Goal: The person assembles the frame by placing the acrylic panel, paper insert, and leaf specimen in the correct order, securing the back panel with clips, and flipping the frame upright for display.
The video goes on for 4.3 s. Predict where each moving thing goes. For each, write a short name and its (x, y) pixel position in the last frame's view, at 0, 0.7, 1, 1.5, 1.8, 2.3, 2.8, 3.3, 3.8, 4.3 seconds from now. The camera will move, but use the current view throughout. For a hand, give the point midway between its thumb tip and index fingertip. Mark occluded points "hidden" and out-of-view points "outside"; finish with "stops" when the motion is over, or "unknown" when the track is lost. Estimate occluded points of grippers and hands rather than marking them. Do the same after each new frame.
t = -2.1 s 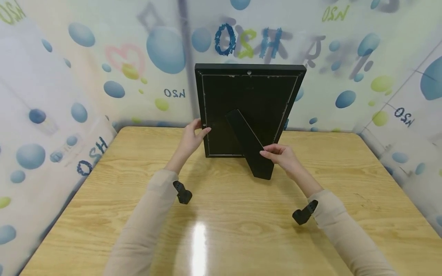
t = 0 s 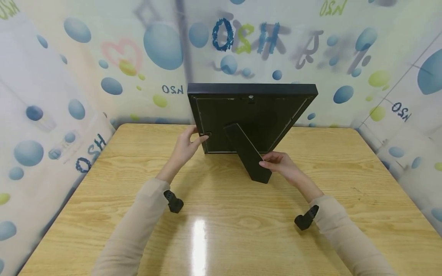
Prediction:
left hand: (203, 133) (203, 133) (202, 133) (202, 133) (201, 133) (199, 131) (197, 126) (197, 135) (202, 144) (215, 151)
right hand: (258, 163) (258, 167) (257, 167) (257, 168) (258, 168) (268, 156) (281, 132) (272, 125) (269, 132) (249, 143)

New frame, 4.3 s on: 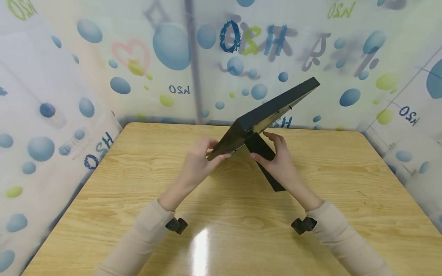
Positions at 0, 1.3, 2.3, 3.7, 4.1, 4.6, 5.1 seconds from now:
black picture frame with leaves: (256, 123) (270, 129) (263, 130) (244, 128) stops
left hand: (221, 151) (252, 142) (213, 120) (199, 136) stops
right hand: (254, 144) (282, 143) (294, 137) (283, 114) (283, 115) (284, 120) (285, 123)

